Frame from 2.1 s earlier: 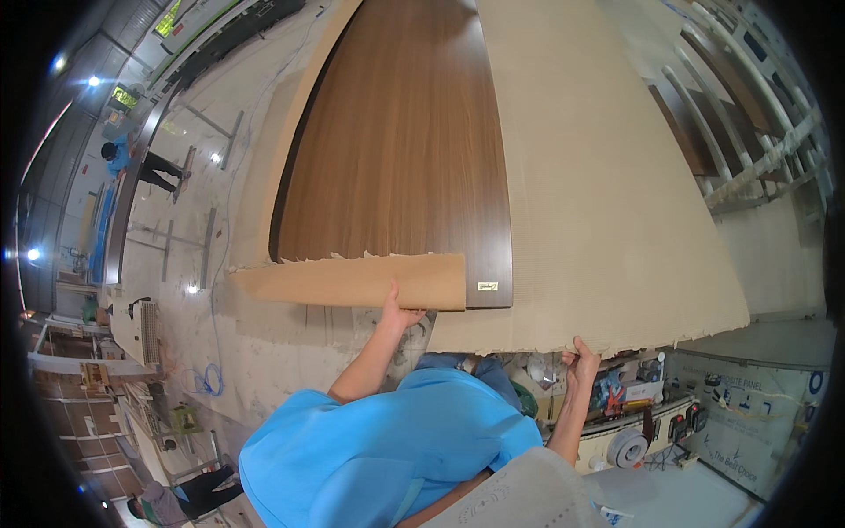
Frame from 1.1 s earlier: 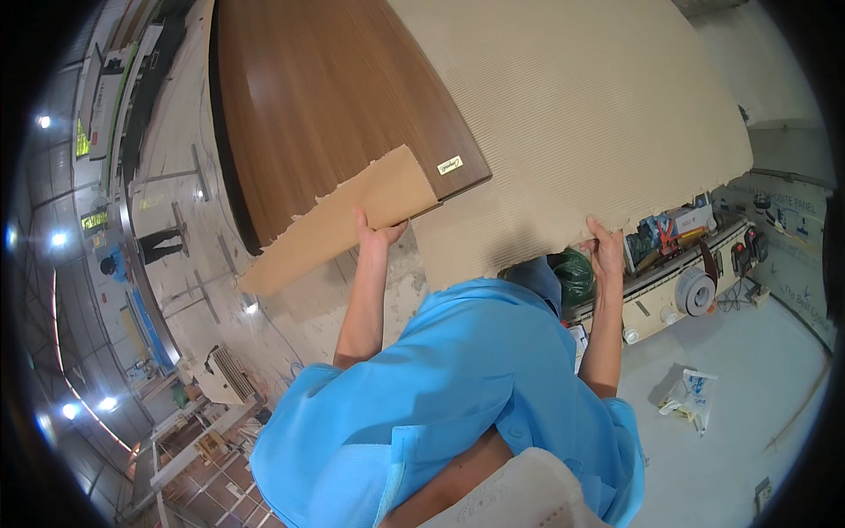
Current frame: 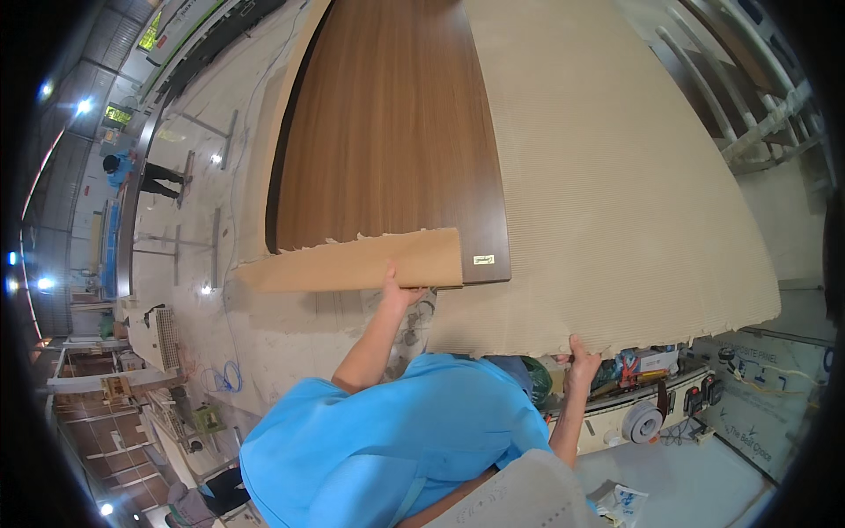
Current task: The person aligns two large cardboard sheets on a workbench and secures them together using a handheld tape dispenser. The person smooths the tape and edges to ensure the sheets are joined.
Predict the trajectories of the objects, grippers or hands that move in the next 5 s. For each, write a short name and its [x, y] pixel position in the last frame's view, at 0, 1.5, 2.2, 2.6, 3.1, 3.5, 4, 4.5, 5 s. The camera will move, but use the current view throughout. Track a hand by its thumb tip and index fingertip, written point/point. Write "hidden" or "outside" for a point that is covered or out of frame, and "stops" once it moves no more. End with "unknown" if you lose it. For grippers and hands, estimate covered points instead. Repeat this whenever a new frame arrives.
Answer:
large brown corrugated cardboard sheet: [581, 185] [564, 100] [453, 107] [285, 141] [264, 193] [261, 189] [316, 218] [329, 207] [334, 207]
left hand: [386, 258]/[409, 263] [367, 266]/[354, 250] [365, 415]/[302, 325] [356, 389]/[348, 341] [355, 420]/[357, 360] [254, 218]/[251, 205] [309, 237]/[298, 218] [305, 237]/[305, 221] [319, 240]/[315, 237]
right hand: [574, 336]/[580, 329] [505, 344]/[506, 338] [505, 345]/[512, 333] [466, 342]/[476, 263] [317, 354]/[344, 341] [309, 384]/[313, 369] [316, 372]/[307, 351] [337, 348]/[335, 337] [331, 349]/[331, 343]

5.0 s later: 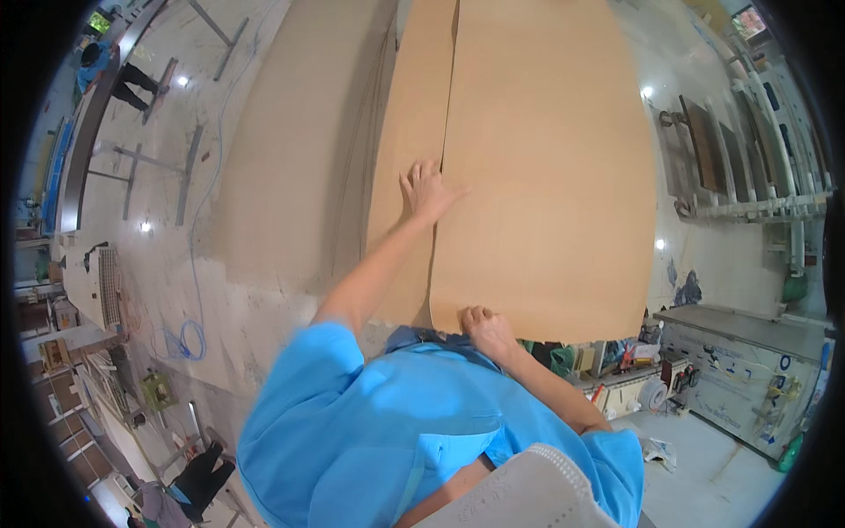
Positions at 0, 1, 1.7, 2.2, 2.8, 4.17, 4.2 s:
large brown corrugated cardboard sheet: [515, 158] [526, 156] [523, 146] [518, 111] [522, 134] [503, 167] [499, 167]
left hand: [461, 188]/[443, 182] [410, 199]/[399, 202] [412, 200]/[401, 204] [417, 164]/[386, 152] [420, 153]/[383, 140] [454, 146]/[422, 126] [455, 147]/[425, 125]
right hand: [471, 327]/[470, 319] [643, 231]/[630, 230] [625, 198]/[640, 189] [495, 187]/[508, 159] [592, 122]/[610, 116] [469, 137]/[483, 118] [473, 152]/[489, 132]

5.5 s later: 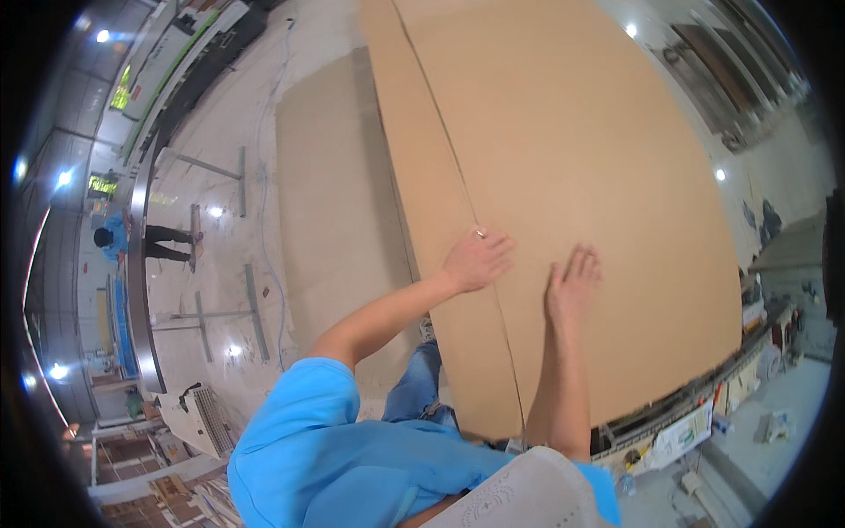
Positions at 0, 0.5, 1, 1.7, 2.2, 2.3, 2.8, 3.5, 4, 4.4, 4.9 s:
large brown corrugated cardboard sheet: [554, 185] [516, 142] [511, 103] [468, 47] [448, 20] [448, 16] [439, 2] [465, 38] [464, 27] [470, 32] [459, 15]
left hand: [509, 263]/[512, 240] [525, 157]/[523, 129] [492, 80]/[475, 56] [434, 4]/[408, 1] outside outside outside outside outside outside [422, 8]/outside
right hand: [560, 264]/[586, 246] [529, 204]/[563, 195] [525, 132]/[560, 129] [488, 21]/[513, 15] [482, 6]/outside [483, 7]/[507, 1] [475, 6]/outside outside outside [477, 58]/[495, 67] [483, 77]/[502, 92]

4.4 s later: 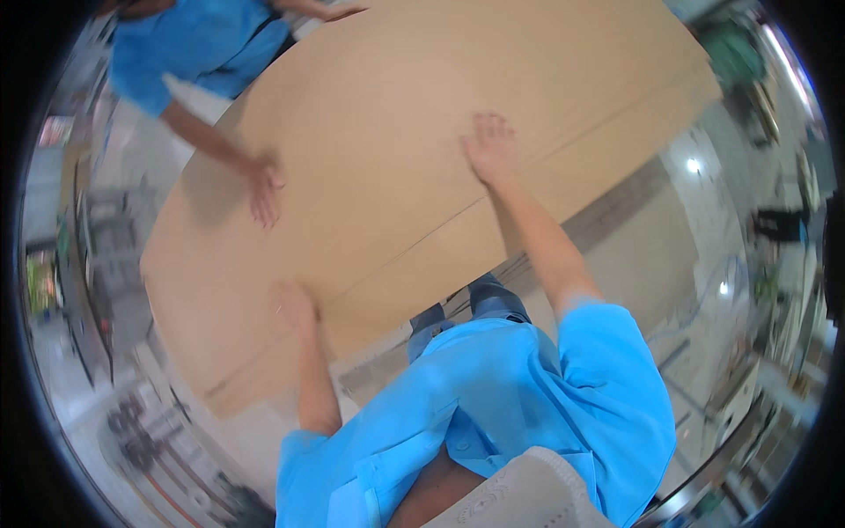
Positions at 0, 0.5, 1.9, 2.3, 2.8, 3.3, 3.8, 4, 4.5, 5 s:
large brown corrugated cardboard sheet: [396, 172] [367, 191] [563, 60] [602, 52] [623, 47] [621, 46] [623, 53] [626, 47] stops
left hand: [296, 284]/[278, 284] [335, 269]/[308, 271] [559, 105]/[534, 82] [656, 92]/[646, 64] [658, 89]/[647, 66] [663, 90]/[646, 70] [672, 72]/[657, 53] [669, 72]/[657, 54] [670, 73]/[659, 59] [671, 76]/[667, 77]
right hand: [465, 139]/[481, 114] [498, 127]/[516, 103] [589, 161]/[595, 138] [681, 129]/[665, 131] [689, 108]/[671, 105] [685, 98]/[671, 98] [688, 95]/[678, 104] [697, 98]/[691, 113] [652, 31]/[647, 41] [630, 23]/[621, 27]

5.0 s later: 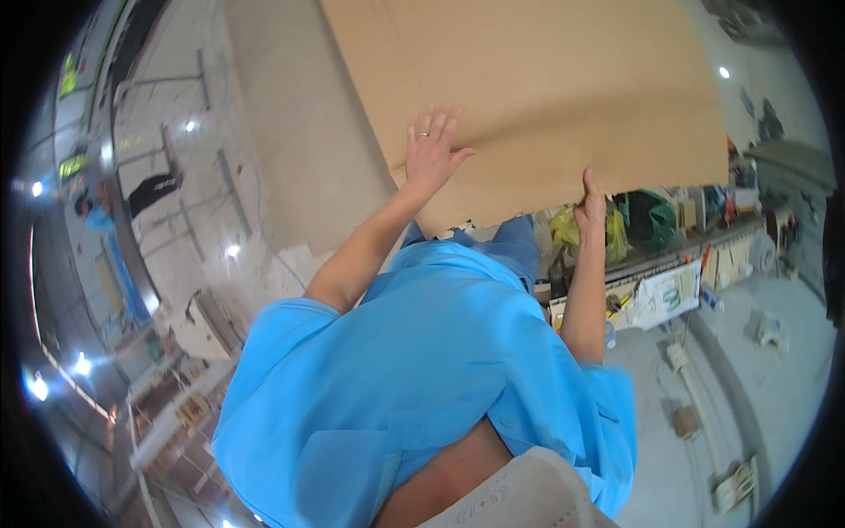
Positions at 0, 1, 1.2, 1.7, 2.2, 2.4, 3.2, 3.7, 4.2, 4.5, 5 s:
large brown corrugated cardboard sheet: [528, 73] [516, 69] [520, 73] [522, 57] [529, 79] [530, 81] [516, 44] [499, 3] [554, 12] [548, 33] [547, 42]
left hand: [469, 153]/[455, 113] [417, 194]/[429, 193] [408, 193]/[423, 196] [419, 82]/[361, 85] [455, 117]/[405, 83] [467, 136]/[433, 89] [453, 134]/[464, 113] [438, 143]/[462, 121] [430, 197]/[460, 175] [434, 210]/[468, 191] [434, 219]/[466, 196]
right hand: [589, 170]/[586, 162] [589, 170]/[584, 162] [592, 172]/[591, 164] [592, 174]/[596, 164] [580, 187]/[577, 179] [574, 190]/[566, 182] [550, 108]/[543, 111] [586, 106]/[557, 123] [734, 192]/[707, 159] [709, 161]/[702, 159] [720, 160]/[715, 160]

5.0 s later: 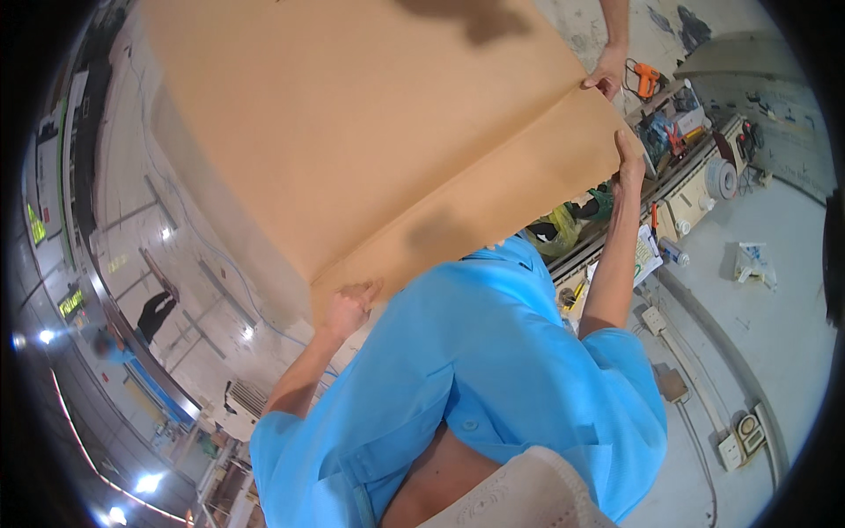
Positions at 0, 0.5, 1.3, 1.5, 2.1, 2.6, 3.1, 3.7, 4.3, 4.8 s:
large brown corrugated cardboard sheet: [389, 119] [389, 116] [386, 115] [383, 127] [388, 127] [364, 110] [366, 107] [355, 110] [345, 105] [390, 42]
left hand: [365, 306]/[380, 281] [365, 306]/[380, 282] [367, 306]/[383, 283] [367, 308]/[383, 285] [370, 306]/[386, 284] [325, 227]/[325, 216] [327, 219]/[314, 206] [410, 171]/[399, 144] [406, 174]/[394, 146] [394, 161]/[378, 134]
right hand: [620, 134]/[617, 132] [623, 147]/[616, 149] [580, 100]/[584, 103] [578, 100]/[576, 108] [601, 123]/[597, 130] [566, 29]/[566, 40] [543, 30]/[554, 37] [480, 104]/[492, 92] [462, 66]/[478, 68] [495, 96]/[501, 91]

